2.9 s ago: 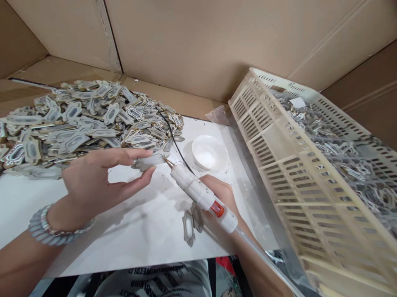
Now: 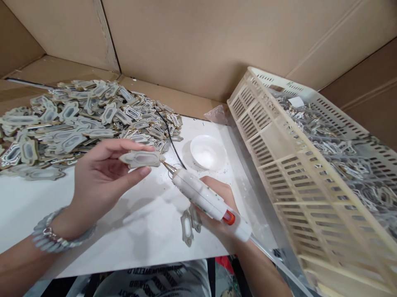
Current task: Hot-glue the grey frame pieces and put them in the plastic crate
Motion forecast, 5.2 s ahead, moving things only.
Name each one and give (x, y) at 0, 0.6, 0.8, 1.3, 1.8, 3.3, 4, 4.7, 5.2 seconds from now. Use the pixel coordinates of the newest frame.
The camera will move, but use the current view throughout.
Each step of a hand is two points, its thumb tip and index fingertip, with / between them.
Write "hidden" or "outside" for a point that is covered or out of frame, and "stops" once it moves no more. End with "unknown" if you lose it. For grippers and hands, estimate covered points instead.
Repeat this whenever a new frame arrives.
white hot glue gun: (207, 200) (203, 199) (202, 199) (203, 198) (203, 198) (213, 186) (217, 183) (217, 182) (204, 195)
grey frame piece: (142, 158) (143, 162) (143, 162) (144, 163) (145, 164) (120, 131) hidden hidden hidden
grey frame piece: (187, 228) (187, 228) (187, 228) (187, 228) (187, 228) (187, 228) (187, 228) (185, 218) (150, 160)
left hand: (153, 169)/(143, 149) (155, 171)/(144, 153) (153, 170)/(144, 154) (153, 171)/(144, 155) (154, 172)/(145, 156) (130, 132)/(113, 116) (175, 216)/(195, 210) (183, 214)/(194, 211) (153, 164)/(147, 153)
right hand: (195, 200)/(196, 205) (194, 200)/(197, 208) (197, 202)/(199, 209) (198, 202)/(202, 208) (198, 202)/(204, 208) (198, 190)/(215, 200) (198, 188)/(212, 197) (199, 186)/(214, 197) (196, 199)/(204, 204)

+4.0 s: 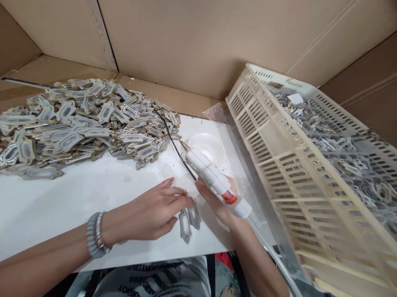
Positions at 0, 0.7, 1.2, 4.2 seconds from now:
white hot glue gun: (214, 181) (215, 179) (202, 192) (211, 188)
grey frame piece: (185, 224) (183, 216) (147, 158) (172, 201)
left hand: (173, 214)/(193, 208) (181, 211)/(192, 209) (149, 162)/(143, 151) (172, 193)/(185, 187)
right hand: (196, 185)/(209, 195) (196, 184)/(211, 194) (194, 197)/(201, 201) (182, 196)/(193, 198)

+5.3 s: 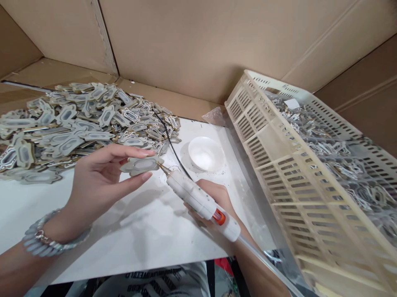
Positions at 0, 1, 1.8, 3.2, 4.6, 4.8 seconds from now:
white hot glue gun: (200, 201) (199, 201) (201, 201) (210, 185) (203, 193) (201, 192)
grey frame piece: (197, 217) (197, 217) (197, 217) (197, 217) (149, 161) (148, 161)
left hand: (153, 171)/(147, 157) (150, 172)/(150, 163) (148, 171)/(148, 160) (157, 162)/(157, 155) (154, 163)/(144, 163) (154, 162)/(143, 162)
right hand: (186, 202)/(196, 208) (193, 205)/(195, 209) (191, 202)/(195, 209) (194, 190)/(211, 200) (191, 194)/(202, 202) (192, 193)/(203, 202)

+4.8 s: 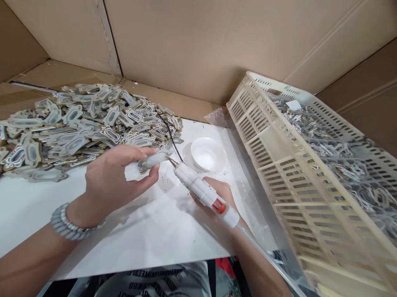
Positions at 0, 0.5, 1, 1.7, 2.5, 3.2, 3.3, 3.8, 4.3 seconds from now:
white hot glue gun: (204, 191) (202, 191) (202, 191) (213, 183) (219, 191) (206, 196) stops
grey frame piece: (154, 160) (154, 161) (154, 160) (169, 174) (183, 200) (155, 160) stops
left hand: (158, 161)/(148, 161) (158, 163)/(153, 160) (158, 163)/(151, 165) (167, 178)/(149, 175) (184, 187)/(187, 194) (160, 171)/(150, 154) (159, 170)/(149, 155) (156, 170)/(144, 156) (159, 170)/(147, 157)
right hand: (195, 193)/(206, 201) (198, 195)/(204, 201) (199, 197)/(206, 203) (192, 190)/(202, 194) (185, 201)/(198, 207) (190, 200)/(200, 204) (189, 199)/(202, 205) stops

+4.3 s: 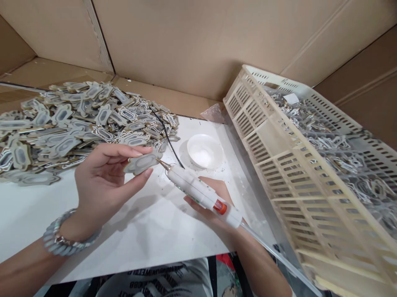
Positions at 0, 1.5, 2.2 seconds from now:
white hot glue gun: (200, 193) (203, 181) (180, 181)
grey frame piece: (143, 163) (106, 122) hidden
left hand: (152, 170)/(138, 157) (123, 127)/(91, 112) (93, 128)/(87, 122)
right hand: (187, 197)/(200, 203) (190, 187)/(204, 194) (196, 192)/(183, 177)

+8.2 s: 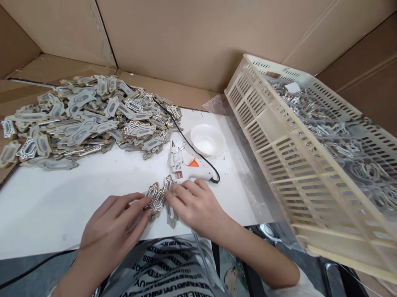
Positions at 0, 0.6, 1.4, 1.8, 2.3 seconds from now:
bunch of grey frame pieces: (160, 199) (156, 196) (155, 195) (151, 193) (158, 201)
left hand: (147, 211)/(152, 199) (153, 204)/(150, 206) (145, 200)/(144, 208) (147, 202)/(145, 210) (146, 196)/(148, 191)
right hand: (171, 196)/(168, 194) (162, 188)/(165, 194) (159, 182)/(161, 188) (158, 197)/(162, 203) (168, 198)/(171, 205)

